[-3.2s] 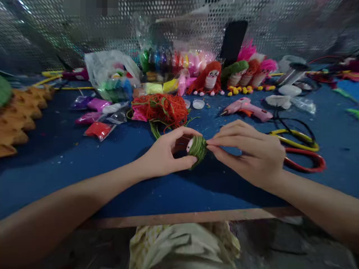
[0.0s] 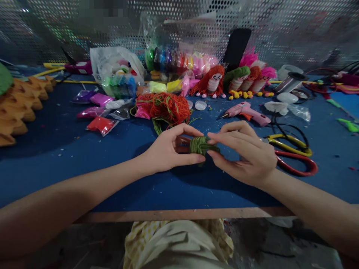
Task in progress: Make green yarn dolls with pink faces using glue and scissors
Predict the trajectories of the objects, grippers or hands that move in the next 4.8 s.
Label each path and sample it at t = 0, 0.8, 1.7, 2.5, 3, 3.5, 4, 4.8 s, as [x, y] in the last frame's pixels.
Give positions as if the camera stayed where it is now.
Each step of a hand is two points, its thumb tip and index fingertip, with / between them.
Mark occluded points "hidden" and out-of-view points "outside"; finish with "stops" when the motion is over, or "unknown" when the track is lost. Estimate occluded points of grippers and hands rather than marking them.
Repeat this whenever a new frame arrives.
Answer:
pink glue gun: [244, 110] [244, 110] [244, 110] [244, 110] [244, 110] [244, 110] [246, 101] [261, 108]
left hand: [207, 161]/[200, 139] [208, 165]/[202, 143] [205, 161]/[204, 140] [209, 163]/[204, 139] [209, 161]/[204, 138] [205, 153]/[200, 133] [203, 153]/[197, 135] [206, 160]/[201, 136]
right hand: [209, 149]/[201, 138] [211, 152]/[205, 153] [208, 150]/[204, 154] [208, 150]/[202, 149] [211, 154]/[206, 157] [237, 116]/[245, 112] [245, 110]/[253, 105] [236, 122]/[250, 97]

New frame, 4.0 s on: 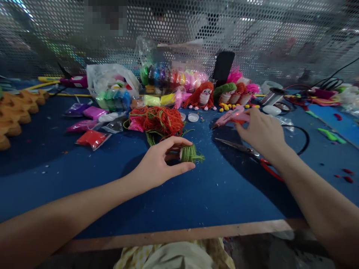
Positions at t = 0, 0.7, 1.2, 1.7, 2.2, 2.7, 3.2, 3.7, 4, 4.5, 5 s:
pink-faced doll head with green yarn hair: [189, 154] [192, 157] [193, 158] [192, 158] [191, 157] [192, 158] stops
pink glue gun: [235, 114] [246, 124] [241, 127] [243, 125] [262, 125] [228, 123] stops
left hand: [197, 167]/[191, 148] [200, 174]/[194, 149] [202, 176]/[196, 149] [200, 174]/[195, 149] [199, 170]/[193, 150] [201, 173]/[192, 152] [202, 176]/[195, 155] [202, 177]/[195, 156] [202, 177]/[195, 156] [202, 177]/[195, 155] [202, 175]/[194, 153]
right hand: [236, 122]/[243, 118] [227, 135]/[238, 112] [230, 134]/[233, 120] [234, 131]/[236, 118] [236, 128]/[254, 105] [226, 126]/[225, 121] [212, 167]/[203, 166] [212, 166]/[203, 167] [211, 169]/[201, 169] [205, 167]/[202, 166] [204, 163]/[198, 162]

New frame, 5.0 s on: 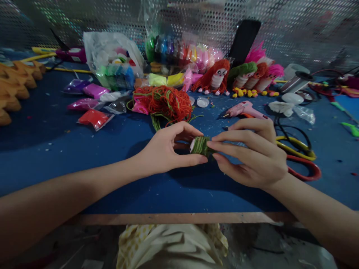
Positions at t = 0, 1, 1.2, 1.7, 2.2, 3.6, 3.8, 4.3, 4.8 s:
pink-faced doll head with green yarn hair: [200, 146] [199, 141] [199, 138] [201, 140] [198, 140] [198, 138] [198, 137] [200, 139] [198, 140]
left hand: [208, 163]/[201, 140] [203, 145]/[198, 132] [201, 139]/[196, 127] [208, 145]/[201, 132] [209, 154]/[200, 133] [206, 149]/[198, 129] [205, 148]/[202, 126] [205, 153]/[206, 131] [205, 153]/[207, 130]
right hand: [212, 151]/[206, 148] [219, 145]/[218, 148] [250, 135]/[256, 136] [218, 139]/[223, 144] [211, 149]/[201, 141] [225, 128]/[222, 130] [226, 129]/[229, 134] [216, 148]/[205, 142] [216, 147]/[202, 136]

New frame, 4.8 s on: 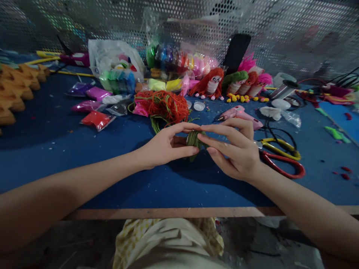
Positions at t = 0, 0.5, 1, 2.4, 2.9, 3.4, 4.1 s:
left hand: [200, 152]/[202, 132] [201, 148]/[201, 135] [201, 145]/[201, 133] [201, 145]/[201, 132] [202, 151]/[202, 132] stops
right hand: [209, 147]/[197, 136] [203, 146]/[198, 144] [208, 147]/[202, 145] [202, 145]/[198, 144] [203, 147]/[197, 146] [201, 148]/[196, 150] [207, 143]/[199, 144]

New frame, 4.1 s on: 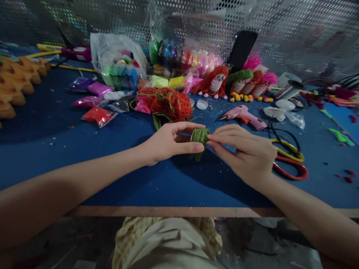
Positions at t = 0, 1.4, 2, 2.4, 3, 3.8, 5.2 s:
pink-faced doll head with green yarn hair: [199, 138] [204, 139] [198, 141] [193, 141] [191, 120] [189, 145] [182, 158]
tangle of orange yarn: [165, 103] [165, 103] [165, 103] [165, 103] [165, 103] [165, 103] [169, 91]
left hand: [207, 151]/[206, 129] [193, 118]/[196, 121] [203, 114]/[200, 129] [200, 131]/[197, 131] [185, 109]/[191, 111] [178, 118]/[180, 119] [159, 102]/[163, 96]
right hand: [210, 142]/[203, 143] [216, 137]/[212, 142] [217, 144]/[210, 140] [214, 136]/[204, 134] [252, 101]/[216, 94] [209, 106]/[209, 113] [193, 174]/[190, 165]

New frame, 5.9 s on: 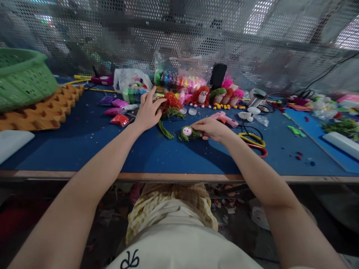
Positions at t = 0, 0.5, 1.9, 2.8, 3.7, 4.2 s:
tangle of orange yarn: [170, 103] [169, 109] [169, 80] stops
bundle of green yarn strands: [165, 131] [172, 125] [209, 105] [206, 107] [187, 128] [182, 119]
left hand: [159, 110]/[165, 103] [167, 124]/[165, 125] [172, 77]/[170, 70] unknown
right hand: [187, 126]/[191, 128] [202, 106]/[200, 109] [205, 99]/[210, 109] [203, 103]/[203, 105] [188, 119]/[188, 120] [195, 107]/[198, 113]

